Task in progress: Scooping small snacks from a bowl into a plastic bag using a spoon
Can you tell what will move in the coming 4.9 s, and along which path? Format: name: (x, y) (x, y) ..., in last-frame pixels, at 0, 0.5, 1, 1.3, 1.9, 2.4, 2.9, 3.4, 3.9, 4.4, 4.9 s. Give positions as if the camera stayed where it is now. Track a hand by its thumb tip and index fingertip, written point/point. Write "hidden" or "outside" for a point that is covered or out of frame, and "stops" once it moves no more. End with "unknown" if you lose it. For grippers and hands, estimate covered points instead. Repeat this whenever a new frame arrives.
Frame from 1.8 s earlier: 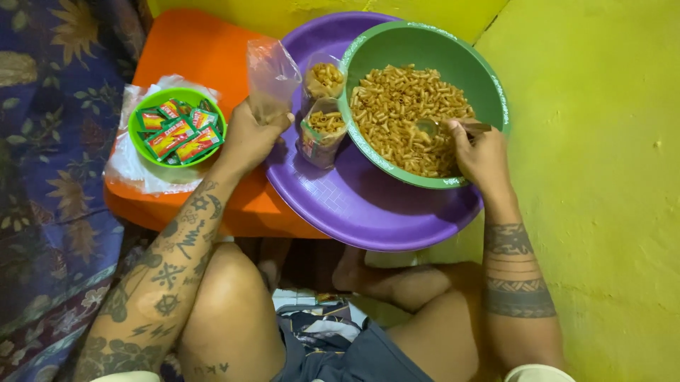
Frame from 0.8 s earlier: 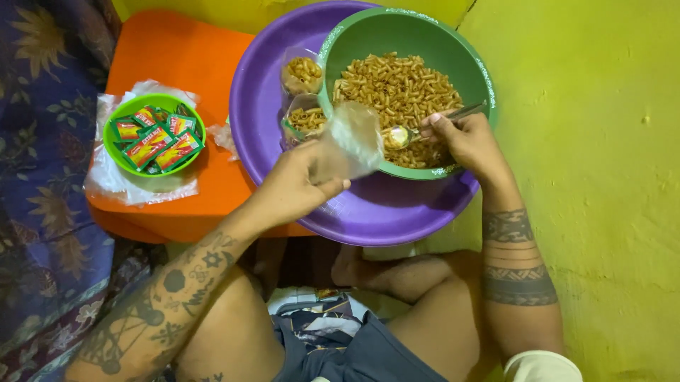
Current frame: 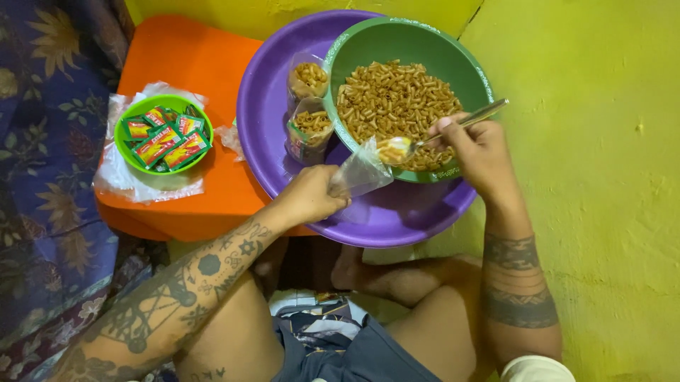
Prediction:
clear plastic bag: (360, 172) (357, 161) (362, 162) (359, 153) (361, 169) (362, 159) (358, 169) (367, 172) (364, 164) (216, 86) (248, 87)
metal spoon: (443, 129) (391, 158) (412, 156) (424, 160) (403, 166) (408, 172) (404, 178) (424, 158) (467, 130) (504, 101) (484, 112)
left hand: (344, 204)/(341, 189) (347, 195)/(346, 177) (368, 209)/(366, 178) (367, 194)/(366, 161) (365, 200)/(358, 160) (352, 196)/(368, 159) (363, 210)/(360, 167) (367, 208)/(366, 164) (356, 201)/(361, 180) (293, 127)/(270, 115) (282, 119)/(271, 117)
right hand: (441, 122)/(429, 131) (376, 159)/(370, 154) (394, 158)/(383, 158) (401, 157)/(389, 156) (384, 164)/(374, 161) (392, 170)/(384, 168) (375, 175)/(366, 170) (408, 154)/(395, 152) (473, 124)/(446, 115) (523, 89)/(497, 93) (519, 89)/(469, 111)

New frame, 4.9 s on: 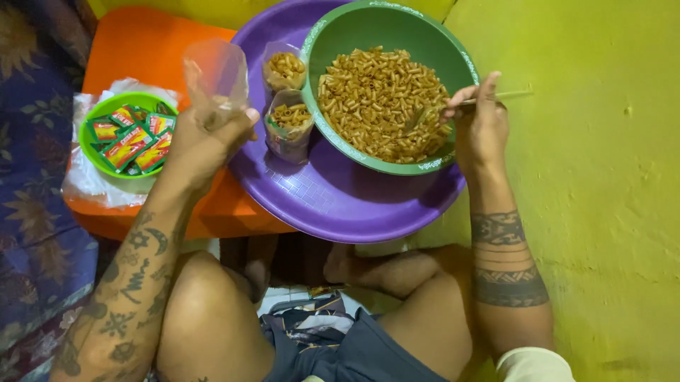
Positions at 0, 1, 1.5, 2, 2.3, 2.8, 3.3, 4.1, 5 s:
clear plastic bag: (217, 85) (222, 87) (225, 89) (265, 117) (305, 150) (331, 176) (321, 182) (335, 183) (332, 190)
metal spoon: (467, 103) (432, 109) (427, 117) (412, 125) (429, 119) (445, 127) (349, 187) (377, 168) (353, 177)
left hand: (256, 118)/(244, 116) (254, 118)/(242, 121) (257, 121)/(246, 122) (289, 157)/(286, 132) (305, 183)/(305, 156) (321, 202)/(319, 191) (332, 206)/(331, 193) (338, 221)/(334, 182) (310, 190)/(315, 176)
right hand: (502, 78)/(453, 103) (429, 101)/(421, 108) (420, 101)/(421, 140) (411, 113)/(402, 135) (438, 98)/(421, 115) (454, 103)/(426, 128) (333, 187)/(329, 184) (353, 169)/(358, 167) (352, 182)/(349, 183)

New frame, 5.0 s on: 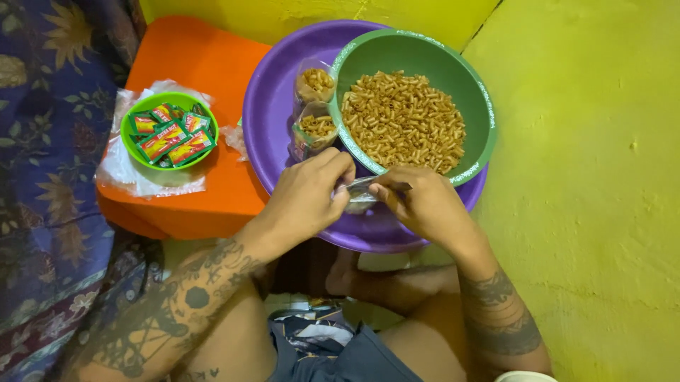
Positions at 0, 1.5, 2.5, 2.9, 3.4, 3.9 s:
clear plastic bag: (361, 195) (371, 207) (336, 144) (348, 151) (359, 166) (363, 180)
metal spoon: (382, 185) (413, 192) (463, 124) (438, 133) (440, 141) (469, 136)
left hand: (341, 193)/(346, 181) (365, 240)/(374, 152) (346, 156)/(348, 157) (364, 196)/(355, 167) (351, 208)/(357, 182) (356, 215)/(360, 195)
right hand: (382, 190)/(378, 190) (387, 188)/(382, 194) (495, 108)/(463, 111) (437, 128)/(435, 128) (449, 128)/(441, 132) (483, 121)/(471, 121)

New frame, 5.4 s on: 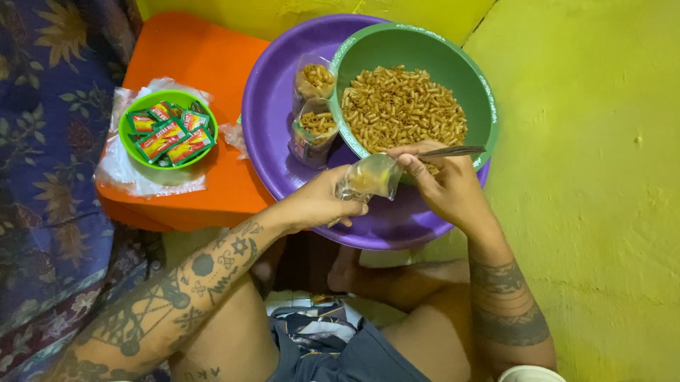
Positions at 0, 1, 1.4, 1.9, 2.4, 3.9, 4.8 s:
clear plastic bag: (369, 178) (359, 160) (376, 175) (367, 167) (359, 178) (359, 168) (349, 146)
metal spoon: (421, 157) (407, 166) (438, 175) (495, 168) (411, 181) (418, 174) (453, 126)
left hand: (363, 211)/(367, 180) (365, 191)/(369, 175) (367, 221)/(369, 180) (360, 210)/(368, 176) (363, 217)/(375, 177) (363, 205)/(369, 176) (352, 196)/(357, 160)
right hand: (402, 160)/(392, 154) (374, 184)/(382, 155) (401, 172)/(409, 171) (519, 174)/(461, 154) (386, 176)/(362, 188) (381, 185)/(384, 168) (451, 117)/(445, 124)

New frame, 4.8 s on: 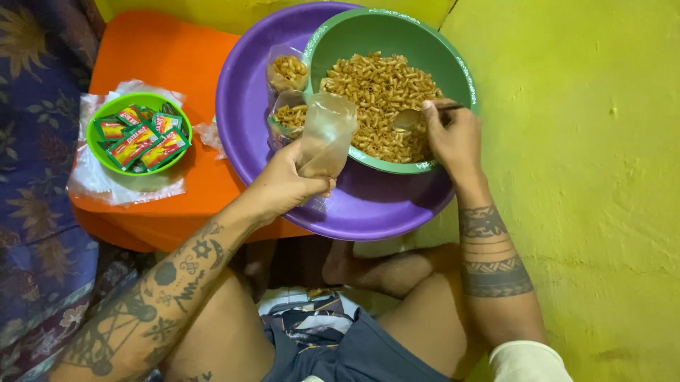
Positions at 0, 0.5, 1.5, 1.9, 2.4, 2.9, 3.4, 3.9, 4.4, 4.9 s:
clear plastic bag: (325, 139) (263, 106) (301, 129) (338, 176) (326, 177) (329, 169) (335, 180) (342, 171) (346, 171) (341, 177)
metal spoon: (430, 111) (438, 105) (450, 112) (454, 123) (361, 177) (367, 176) (376, 178) (396, 169) (394, 169) (376, 173)
left hand: (332, 189)/(334, 153) (299, 157)/(288, 113) (302, 177)/(303, 138) (326, 205)/(331, 187) (330, 206)/(338, 181) (335, 195)/(336, 172) (340, 213)/(354, 183) (337, 211)/(342, 181) (344, 208)/(347, 182) (339, 206)/(345, 181)
right hand: (428, 102)/(423, 110) (448, 102)/(438, 101) (472, 96)/(456, 104) (478, 99)/(459, 115) (348, 176)/(339, 179) (354, 177)/(335, 173) (362, 182)/(345, 179) (385, 172)/(374, 165) (378, 177)/(367, 168) (359, 180)/(351, 171)

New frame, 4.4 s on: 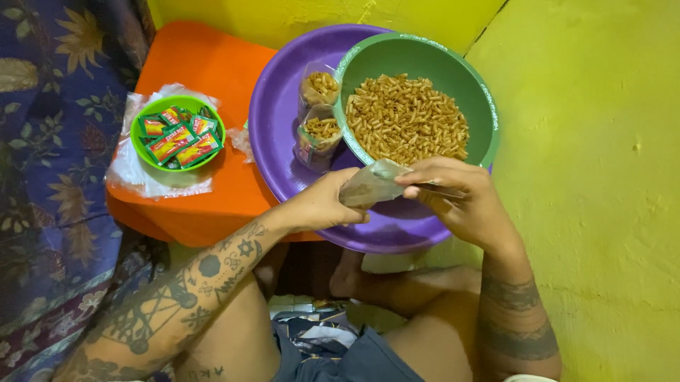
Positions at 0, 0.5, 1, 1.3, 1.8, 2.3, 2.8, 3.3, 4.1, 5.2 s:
clear plastic bag: (373, 184) (367, 189) (367, 188) (375, 193) (368, 188) (369, 176) (394, 186) (383, 188) (352, 159) (365, 185)
metal spoon: (423, 187) (403, 188) (405, 187) (419, 187) (398, 196) (417, 187) (456, 157) (438, 177) (439, 138) (449, 146)
left hand: (367, 219)/(371, 194) (362, 217)/(369, 193) (365, 218)/(367, 195) (368, 224)/(373, 192) (362, 210)/(367, 184) (366, 202)/(365, 171) (365, 161)/(381, 165) (369, 229)/(376, 186) (366, 218)/(370, 176) (351, 222)/(355, 189)
right hand: (406, 193)/(397, 183) (386, 194)/(379, 185) (385, 189)/(380, 183) (400, 181)/(389, 179) (374, 191)/(385, 195) (395, 180)/(388, 175) (442, 158)/(434, 162) (420, 169)/(413, 166) (440, 129)/(444, 160) (457, 134)/(444, 140)

